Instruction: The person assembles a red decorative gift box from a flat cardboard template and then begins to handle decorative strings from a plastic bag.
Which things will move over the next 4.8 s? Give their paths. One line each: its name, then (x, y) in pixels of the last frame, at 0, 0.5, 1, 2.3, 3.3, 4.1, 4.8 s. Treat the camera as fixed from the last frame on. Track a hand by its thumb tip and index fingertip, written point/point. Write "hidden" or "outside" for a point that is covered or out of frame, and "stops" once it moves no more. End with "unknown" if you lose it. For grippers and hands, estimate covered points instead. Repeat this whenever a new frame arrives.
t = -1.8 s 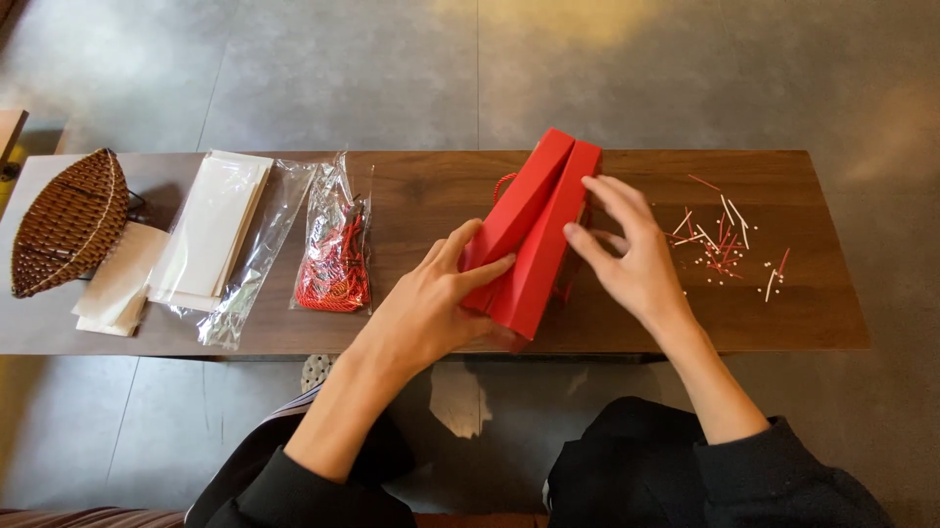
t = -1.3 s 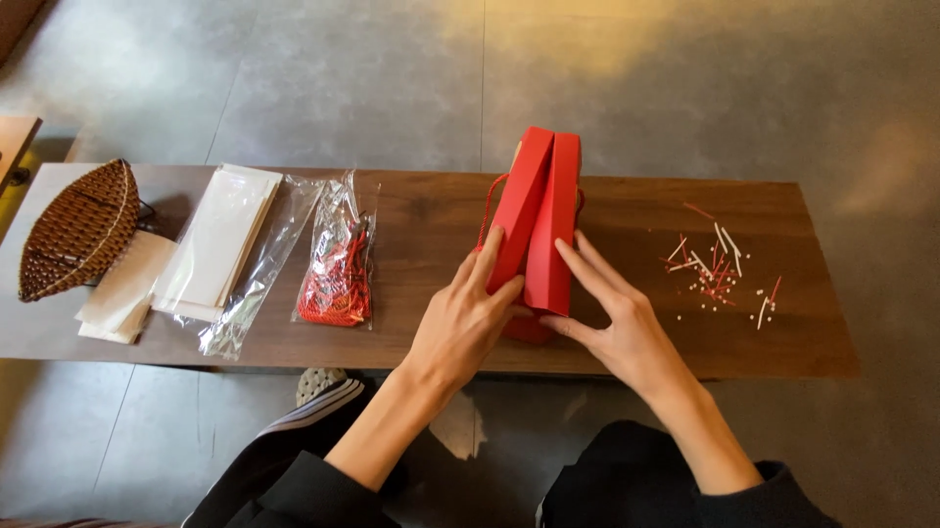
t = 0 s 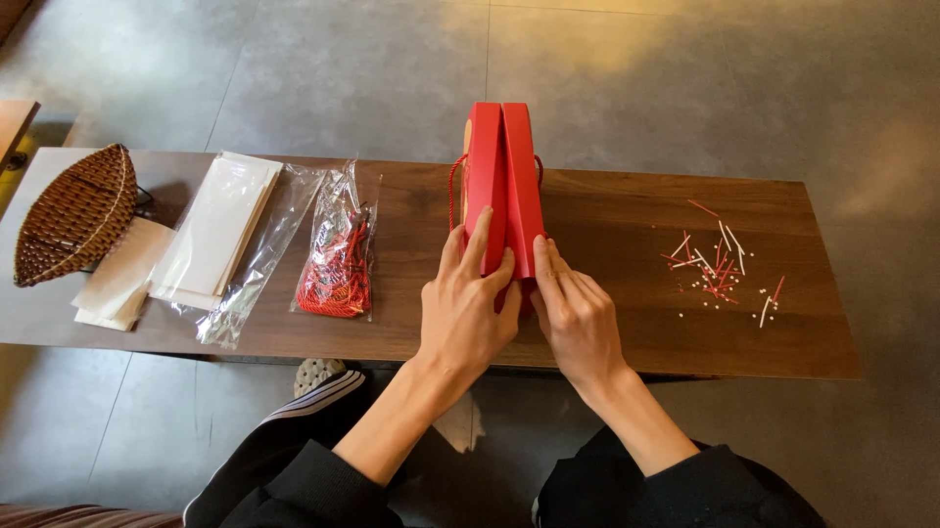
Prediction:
red decorative gift box: (498, 205) (497, 204) (494, 202) (498, 203) (472, 257) (456, 259) (456, 259)
left hand: (511, 289)/(513, 259) (526, 290)/(523, 261) (504, 276)/(512, 248) (509, 282)/(518, 261) (521, 281)/(549, 253) (531, 283)/(537, 237) (530, 280)/(539, 226)
right hand: (538, 285)/(533, 238) (531, 282)/(526, 240) (531, 280)/(510, 243) (529, 281)/(506, 244) (563, 315)/(569, 267) (556, 272)/(554, 258) (552, 266)/(548, 255)

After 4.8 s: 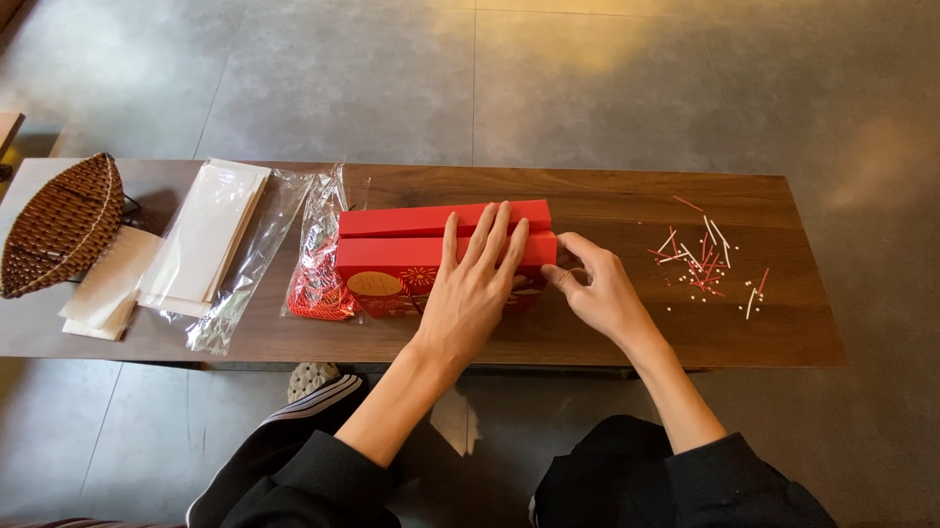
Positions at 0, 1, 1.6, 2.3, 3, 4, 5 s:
red decorative gift box: (445, 260) (445, 259) (444, 259) (441, 257) (438, 260) (438, 261) (490, 268)
left hand: (518, 278)/(525, 224) (521, 276)/(523, 223) (521, 275)/(524, 219) (519, 274)/(518, 218) (522, 273)/(515, 216) (528, 275)/(514, 227) (405, 227)/(403, 225)
right hand: (540, 264)/(535, 253) (533, 263)/(527, 256) (532, 260)/(526, 256) (530, 259)/(528, 252) (529, 258)/(528, 259) (534, 222)/(540, 206) (579, 215)/(576, 206)

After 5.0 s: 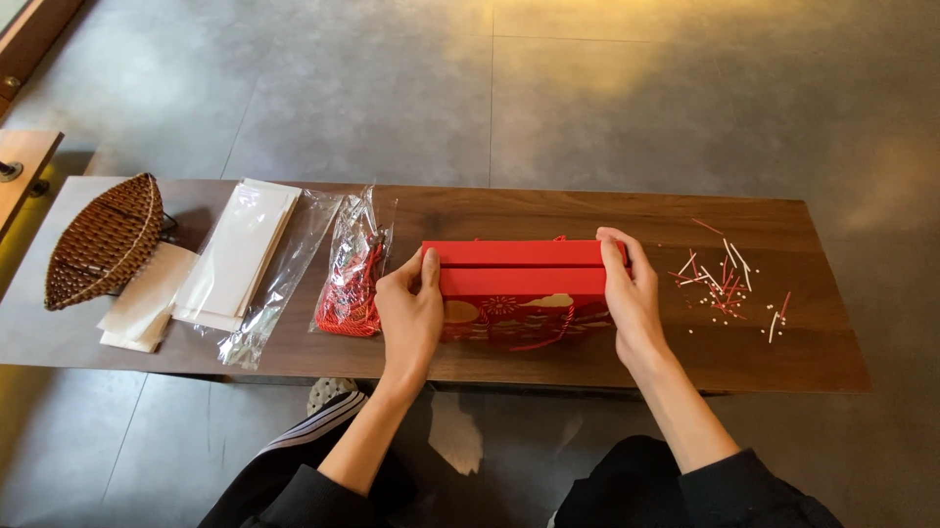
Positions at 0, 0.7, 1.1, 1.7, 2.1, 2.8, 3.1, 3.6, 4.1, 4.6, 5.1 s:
red decorative gift box: (519, 289) (530, 289) (529, 289) (523, 292) (525, 285) (504, 267) (500, 259) (499, 256) (498, 254) (520, 235) (534, 237)
left hand: (439, 248)/(434, 245) (457, 249)/(451, 252) (459, 251)/(453, 255) (494, 274)/(500, 230) (506, 292)/(517, 246) (495, 384)/(507, 243) (516, 355)/(499, 251) (504, 365)/(464, 297) (476, 374)/(458, 291) (448, 306)/(427, 281) (490, 308)/(470, 282)
right hand: (606, 238)/(601, 230) (594, 242)/(603, 235) (597, 247)/(598, 259) (567, 264)/(565, 243) (556, 269)/(559, 243) (533, 367)/(532, 269) (525, 350)/(527, 276) (530, 359)/(547, 321) (522, 338)/(538, 351) (602, 355)/(620, 331) (589, 278)/(618, 220)

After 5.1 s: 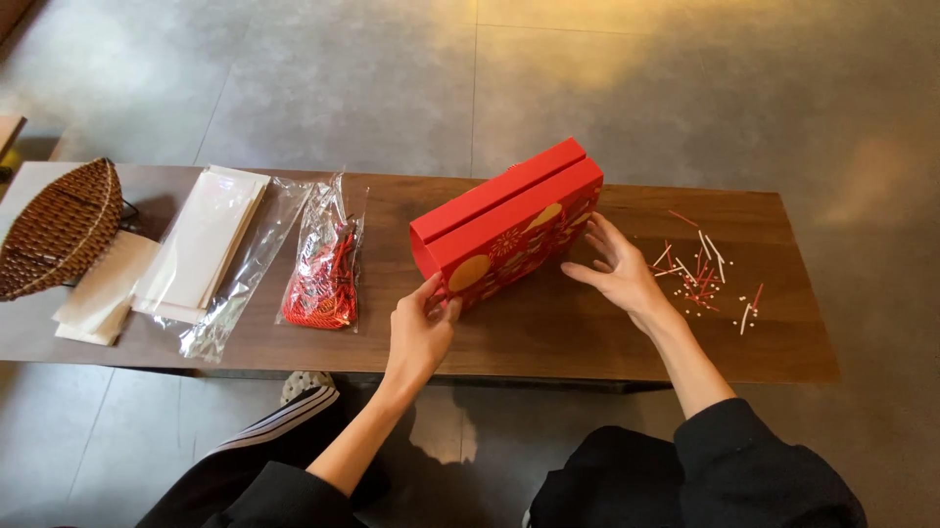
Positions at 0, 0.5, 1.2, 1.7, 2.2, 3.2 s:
red decorative gift box: (508, 227) (500, 259) (500, 244) (539, 199) (517, 186) (511, 204)
left hand: (461, 300)/(442, 273) (431, 312)/(422, 286) (440, 255)/(412, 255) (435, 222)/(427, 188) (429, 220)/(406, 185) (443, 222)/(414, 191)
right hand: (562, 269)/(593, 210) (533, 291)/(555, 269) (566, 230)/(585, 238) (679, 194)/(637, 189) (688, 202)/(615, 188) (660, 200)/(594, 189)

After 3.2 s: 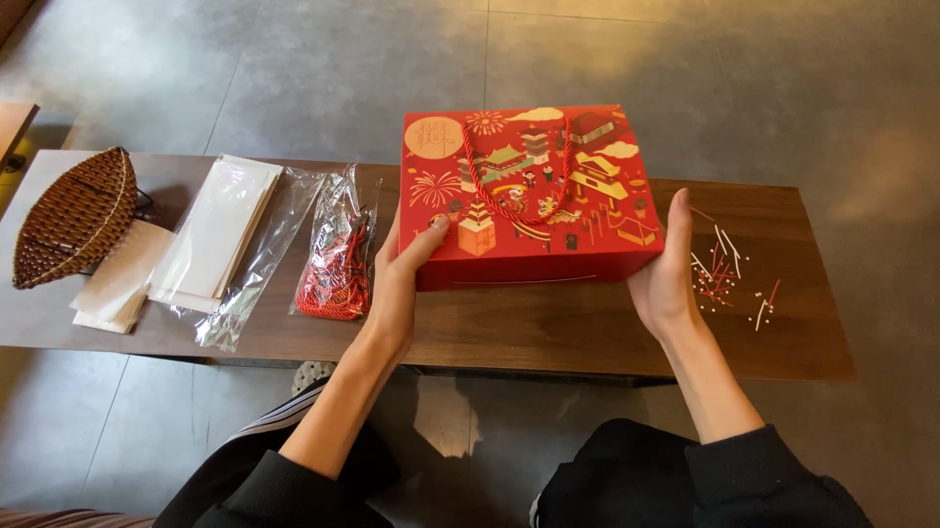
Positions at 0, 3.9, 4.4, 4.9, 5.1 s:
clear plastic bag of red strings: (335, 257) (335, 257) (335, 257) (373, 251) (398, 243)
right hand: (683, 198)/(612, 184) (562, 355)/(560, 307) (538, 425)/(529, 397) (543, 382)/(544, 360) (547, 374)/(550, 354)

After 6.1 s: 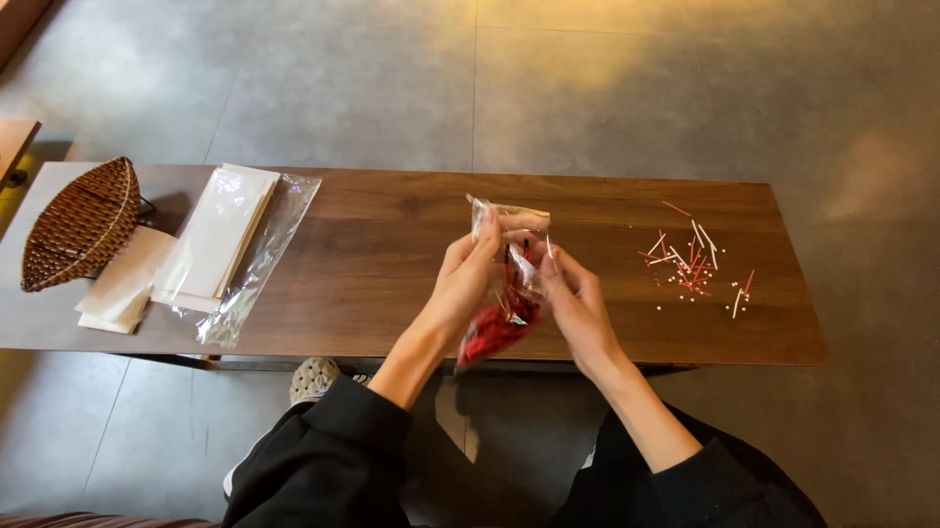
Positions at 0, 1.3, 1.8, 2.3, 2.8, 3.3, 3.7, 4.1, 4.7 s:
clear plastic bag of red strings: (502, 293) (511, 290) (535, 298) (544, 289) (512, 279) (514, 280) (517, 266) (511, 286) (503, 288)
left hand: (508, 197)/(540, 212) (508, 282)/(506, 261) (530, 344)/(516, 249) (533, 291)/(539, 280) (496, 249)/(516, 253) (484, 236)/(514, 241) (488, 249)/(499, 243) (478, 258)/(482, 247) (478, 274)/(480, 266)
right hand: (544, 253)/(526, 245) (546, 245)/(551, 237) (561, 245)/(564, 239) (579, 236)/(584, 228) (541, 282)/(542, 242) (545, 250)/(550, 236) (561, 247)/(572, 240) (549, 257)/(557, 243) (547, 260)/(552, 251)

